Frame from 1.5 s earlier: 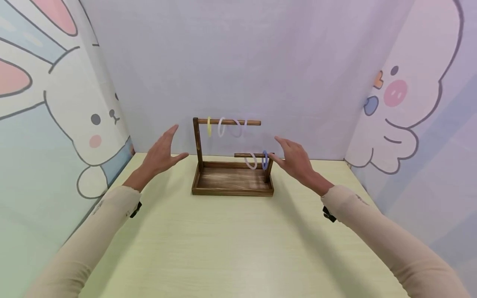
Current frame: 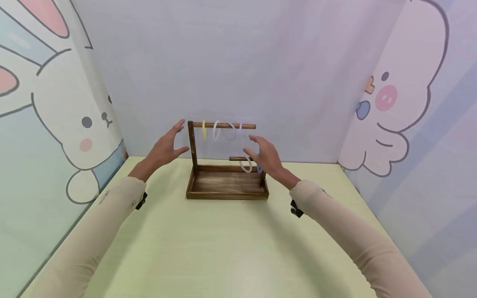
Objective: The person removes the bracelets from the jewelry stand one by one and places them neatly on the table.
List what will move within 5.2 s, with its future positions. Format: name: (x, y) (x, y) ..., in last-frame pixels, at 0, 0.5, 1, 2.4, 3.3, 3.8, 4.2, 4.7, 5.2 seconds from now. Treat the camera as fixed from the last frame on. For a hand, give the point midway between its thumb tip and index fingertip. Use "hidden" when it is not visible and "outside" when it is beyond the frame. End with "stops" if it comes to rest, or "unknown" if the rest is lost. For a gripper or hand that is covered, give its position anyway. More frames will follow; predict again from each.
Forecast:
translucent pale lilac bangle: (241, 132) (241, 132) (241, 132) (239, 132) (244, 132) (249, 133) (253, 133) (258, 134) (259, 135)
right hand: (246, 143) (242, 139) (241, 138) (235, 136) (242, 135) (247, 133) (253, 131) (258, 130) (262, 131)

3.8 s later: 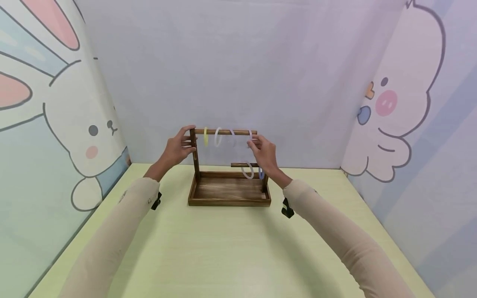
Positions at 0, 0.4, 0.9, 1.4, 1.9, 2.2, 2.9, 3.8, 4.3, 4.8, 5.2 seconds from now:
translucent pale lilac bangle: (250, 139) (254, 140) (258, 140) (260, 141) (260, 145) (254, 149) (237, 158) (217, 183) (208, 195) (197, 205) (195, 211)
right hand: (248, 139) (254, 137) (259, 136) (262, 138) (264, 142) (259, 146) (244, 155) (221, 181) (213, 192) (203, 203) (199, 209)

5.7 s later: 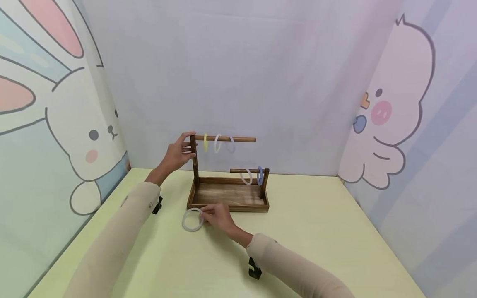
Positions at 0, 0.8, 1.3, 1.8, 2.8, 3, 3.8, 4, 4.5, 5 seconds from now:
right hand: (199, 216) (199, 215) (199, 214) (199, 215) (200, 216) (201, 216) (206, 200) (211, 192) (216, 183) (225, 172)

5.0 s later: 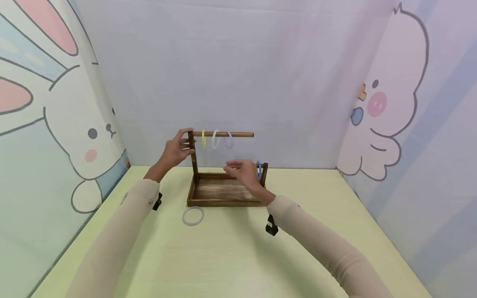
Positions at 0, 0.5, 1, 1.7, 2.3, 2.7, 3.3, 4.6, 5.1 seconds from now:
translucent lavender bangle: (230, 140) (230, 140) (230, 140) (230, 140) (230, 140) (231, 140) (236, 141) (246, 141) (249, 141)
right hand: (224, 167) (228, 161) (232, 154) (231, 144) (229, 142) (230, 141) (237, 141) (251, 141) (254, 141)

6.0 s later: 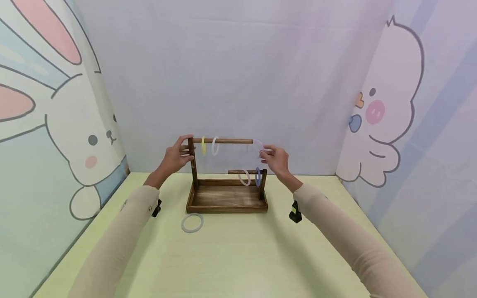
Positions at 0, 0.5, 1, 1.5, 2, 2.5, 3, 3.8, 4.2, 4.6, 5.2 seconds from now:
translucent lavender bangle: (256, 151) (254, 154) (249, 155) (245, 158) (236, 163) (227, 175) (223, 185) (219, 201) (218, 208) (216, 215) (214, 221)
right hand: (261, 149) (261, 154) (257, 156) (251, 158) (243, 162) (235, 172) (229, 185) (225, 200) (225, 207) (222, 214) (222, 218)

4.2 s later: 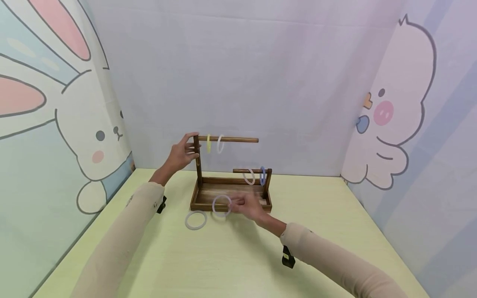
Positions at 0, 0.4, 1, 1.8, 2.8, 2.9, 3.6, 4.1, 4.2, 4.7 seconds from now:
translucent lavender bangle: (222, 206) (220, 212) (217, 218) stops
right hand: (229, 206) (226, 212) (226, 216) (225, 218) (228, 216) (228, 216) (226, 204) (224, 192) (223, 189) (223, 178)

